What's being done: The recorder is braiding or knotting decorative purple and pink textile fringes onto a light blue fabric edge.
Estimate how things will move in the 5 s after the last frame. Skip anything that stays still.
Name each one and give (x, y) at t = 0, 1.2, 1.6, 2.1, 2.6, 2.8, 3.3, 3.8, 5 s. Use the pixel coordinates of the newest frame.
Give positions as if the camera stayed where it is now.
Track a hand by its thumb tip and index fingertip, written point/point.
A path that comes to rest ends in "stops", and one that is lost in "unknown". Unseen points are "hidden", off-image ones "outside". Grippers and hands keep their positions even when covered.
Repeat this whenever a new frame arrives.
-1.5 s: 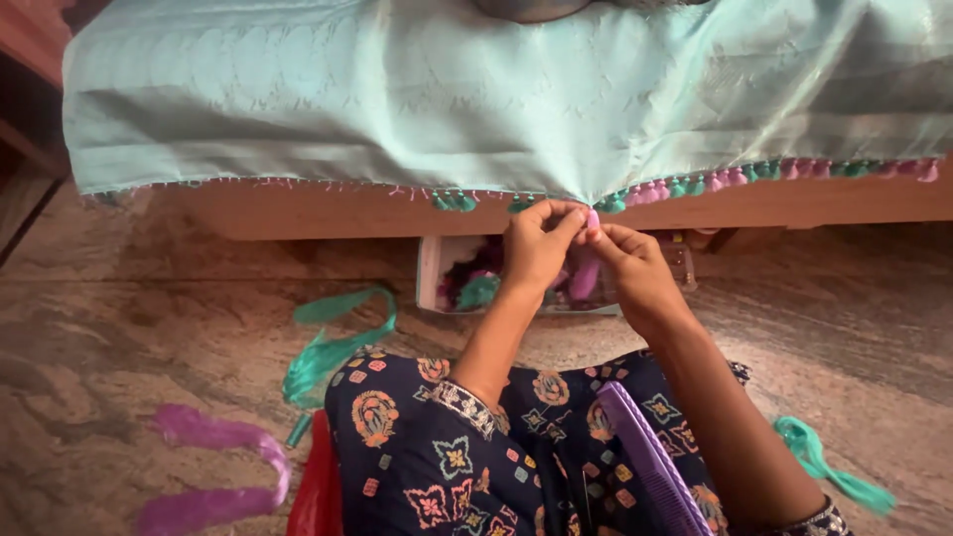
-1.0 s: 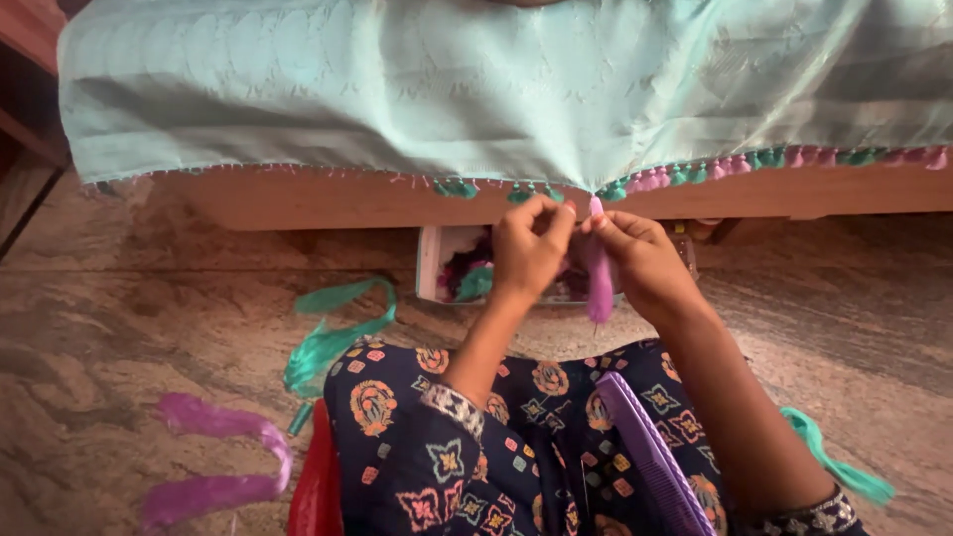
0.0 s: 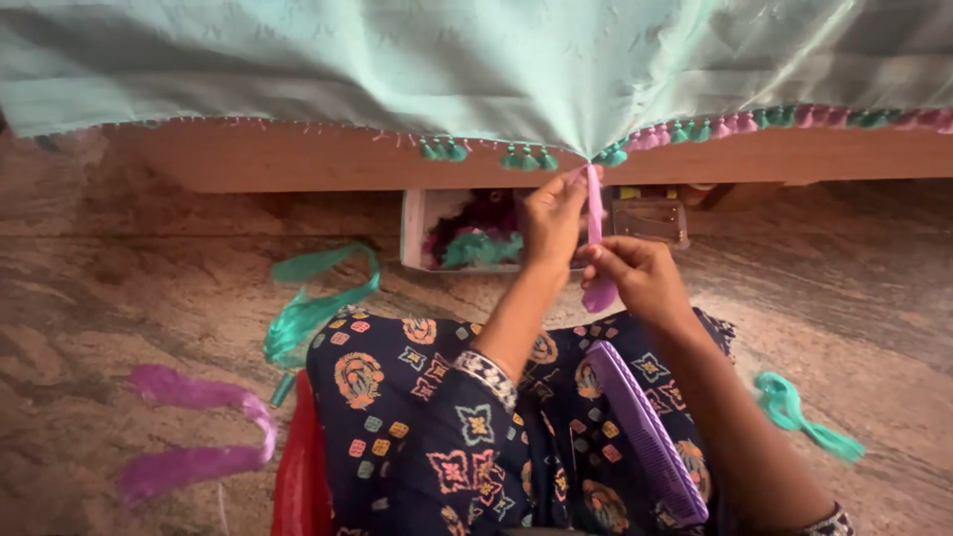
purple thread tassel bundle: (596, 235) (590, 221) (596, 213) (605, 204) (587, 204) (584, 211) (595, 218) (600, 214) (573, 257)
purple plastic comb: (648, 433) (648, 433) (648, 433) (648, 433) (709, 322) (756, 208) (727, 237) (762, 235) (683, 397)
left hand: (588, 176)/(596, 168) (580, 162)/(588, 160) (581, 182)/(554, 165) (592, 158)/(603, 171) (588, 146)/(605, 147) (586, 149)/(603, 151) (595, 148)/(611, 153) (602, 156)/(617, 167) (580, 191)/(566, 173)
right hand: (595, 250)/(581, 252) (601, 181)/(596, 170) (575, 168)/(560, 173) (602, 239)/(604, 231) (672, 331)/(654, 315) (688, 202)/(661, 207) (702, 225)/(686, 196) (687, 186)/(654, 175) (586, 164)/(571, 174)

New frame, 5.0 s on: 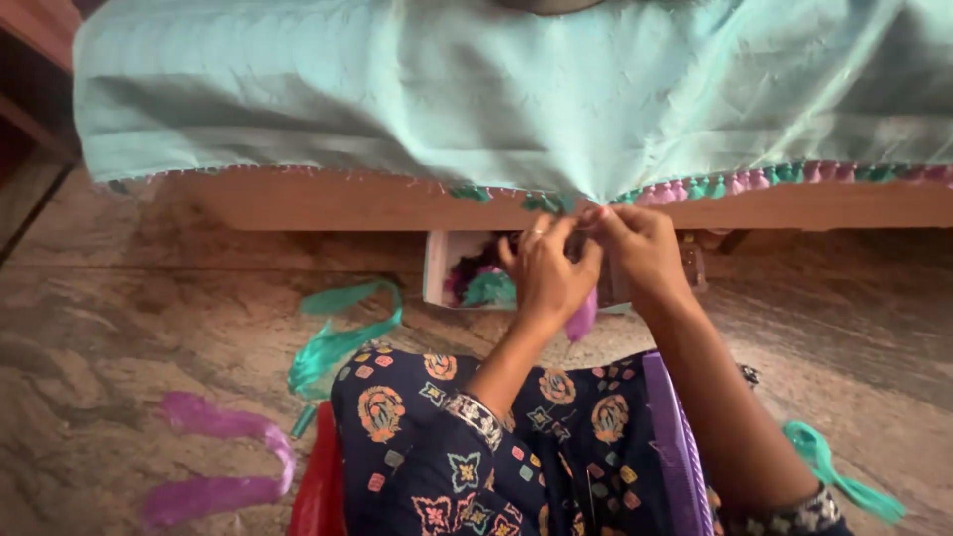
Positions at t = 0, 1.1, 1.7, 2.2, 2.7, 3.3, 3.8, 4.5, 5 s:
purple thread tassel bundle: (585, 298) (587, 258) (578, 268) (593, 254) (591, 269) (590, 269) (598, 278) (588, 268) (589, 268)
left hand: (591, 237)/(578, 220) (562, 221)/(560, 224) (582, 220)/(592, 223) (586, 215)/(596, 220) (584, 216)/(593, 221) (585, 228)/(579, 219) (594, 219)/(605, 227) stops
right hand: (597, 212)/(583, 221) (586, 218)/(575, 223) (577, 356)/(581, 325) unknown

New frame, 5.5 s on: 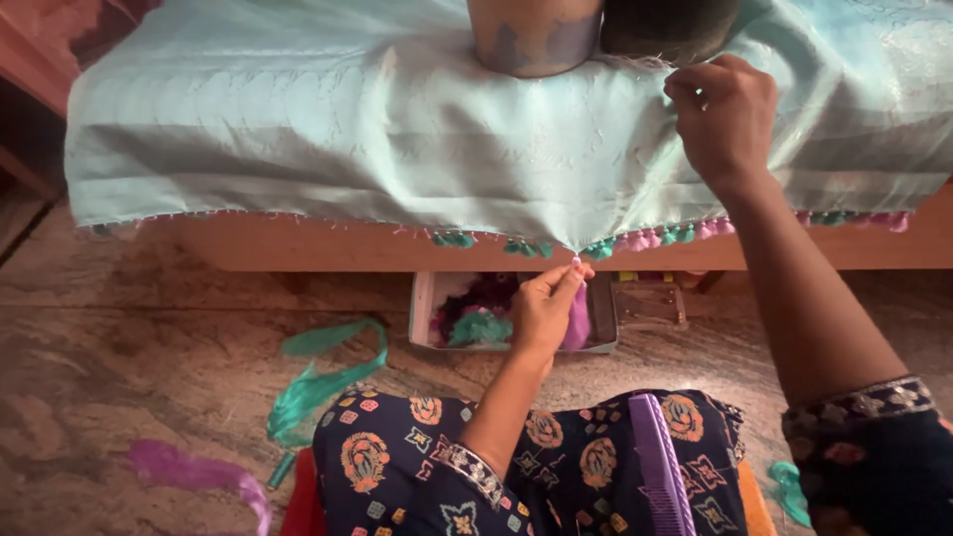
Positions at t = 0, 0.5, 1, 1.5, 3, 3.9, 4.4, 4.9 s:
purple thread tassel bundle: (578, 310) (572, 313) (573, 306) (574, 316) (565, 306) (565, 300) (572, 287) (569, 284)
left hand: (578, 269)/(588, 272) (574, 268)/(584, 272) (576, 270)/(584, 272) (578, 269)/(584, 273) (567, 263)/(577, 268) (565, 254)/(573, 258) (571, 241)/(579, 247) (570, 240)/(578, 246)
right hand: (678, 89)/(675, 82) (671, 73)/(674, 72) (719, 61)/(719, 56) (681, 94)/(680, 90) (706, 163)/(710, 150) unknown

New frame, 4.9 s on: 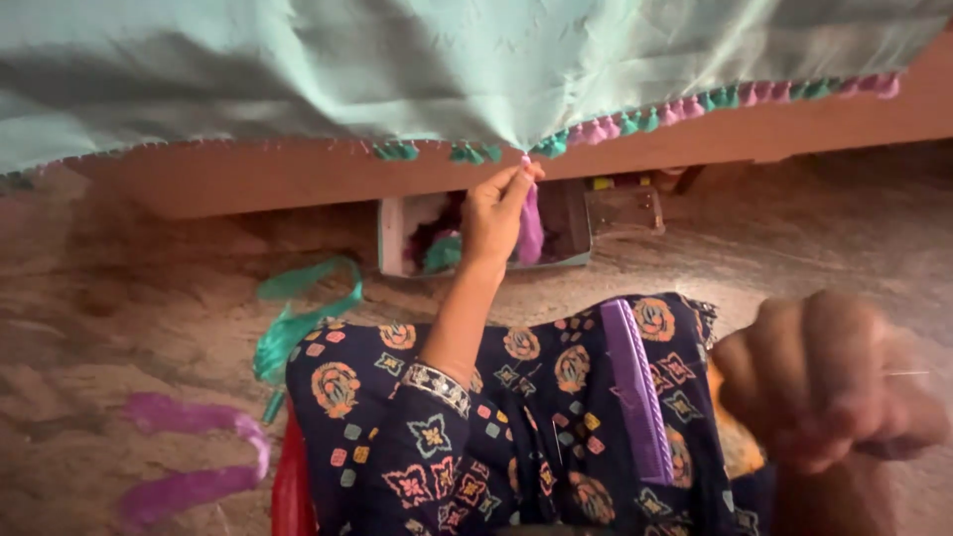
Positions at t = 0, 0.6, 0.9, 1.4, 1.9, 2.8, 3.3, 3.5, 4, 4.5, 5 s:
purple thread tassel bundle: (530, 216) (537, 221) (534, 221) (538, 230) (534, 185) (532, 189) (516, 186) (516, 184) (517, 182) (517, 182) (526, 232)
left hand: (527, 169)/(537, 176) (534, 169)/(540, 173) (537, 168)/(543, 169) (537, 178)/(549, 190) (535, 181)/(542, 189) (530, 185)/(537, 183) (519, 186)/(518, 184) (516, 186)/(518, 183) (518, 184)/(525, 186) (517, 183)/(515, 179) (517, 181)/(524, 180)
right hand: (888, 422)/(859, 430) (753, 331)/(766, 314) (639, 235)/(661, 255) (549, 171)/(554, 171) (508, 135)/(508, 136) (559, 189)/(551, 175) (496, 157)/(499, 155) (508, 170)/(506, 167) (549, 189)/(539, 178) (509, 164)/(516, 163) (534, 192)/(525, 178)

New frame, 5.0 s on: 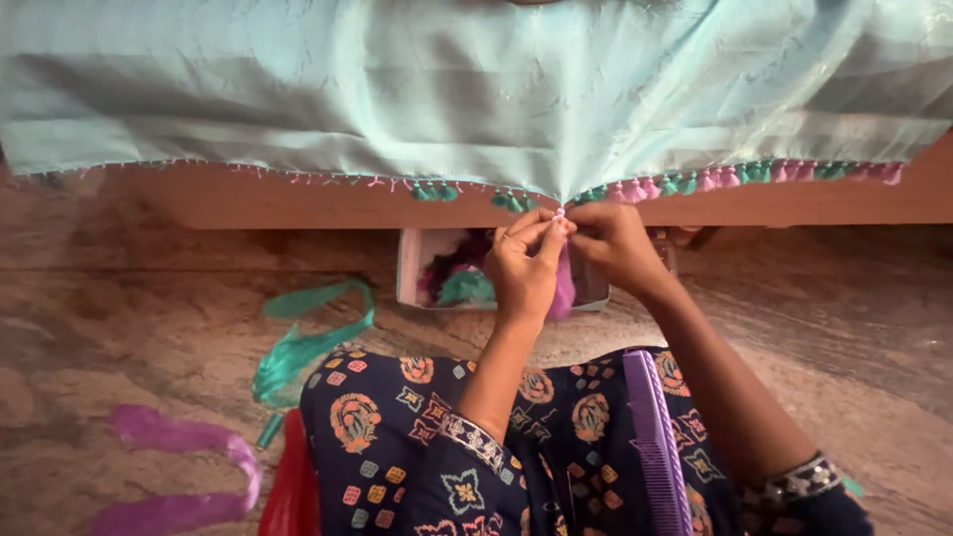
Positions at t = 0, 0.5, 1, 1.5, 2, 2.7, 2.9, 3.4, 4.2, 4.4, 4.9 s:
purple thread tassel bundle: (564, 275) (572, 239) (577, 268) (567, 270) (574, 260) (592, 263) (593, 263) (587, 263) (575, 264) (580, 258) (578, 257)
left hand: (561, 224)/(568, 223) (583, 223)/(575, 219) (574, 218)/(571, 224) (575, 226)/(564, 222) (565, 209)/(565, 206) (582, 211)/(587, 201) (587, 212)/(586, 205) (579, 203)/(578, 204) (568, 198)/(567, 202) (586, 206)/(584, 201) (569, 189)/(565, 186)
right hand: (572, 235)/(564, 220) (604, 240)/(586, 220) (585, 210)/(585, 201) (586, 210)/(580, 212) (590, 206)/(583, 210) (598, 212)/(603, 212) (603, 207)/(607, 208) (587, 218)/(598, 205) (597, 211)/(596, 212) (599, 207)/(601, 206) (587, 195)/(595, 176)

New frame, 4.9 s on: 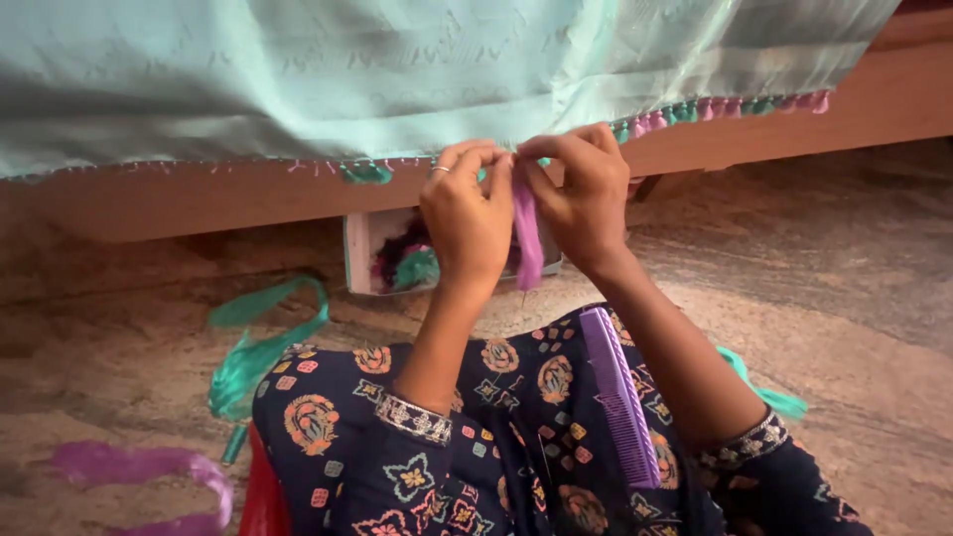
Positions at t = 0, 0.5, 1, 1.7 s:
left hand: (509, 156)/(504, 153) (513, 160)/(504, 160) (504, 151)/(500, 152) (504, 144)/(526, 157)
right hand: (528, 160)/(533, 138) (527, 160)/(525, 149) (538, 159)/(541, 150) (573, 149)/(575, 144)

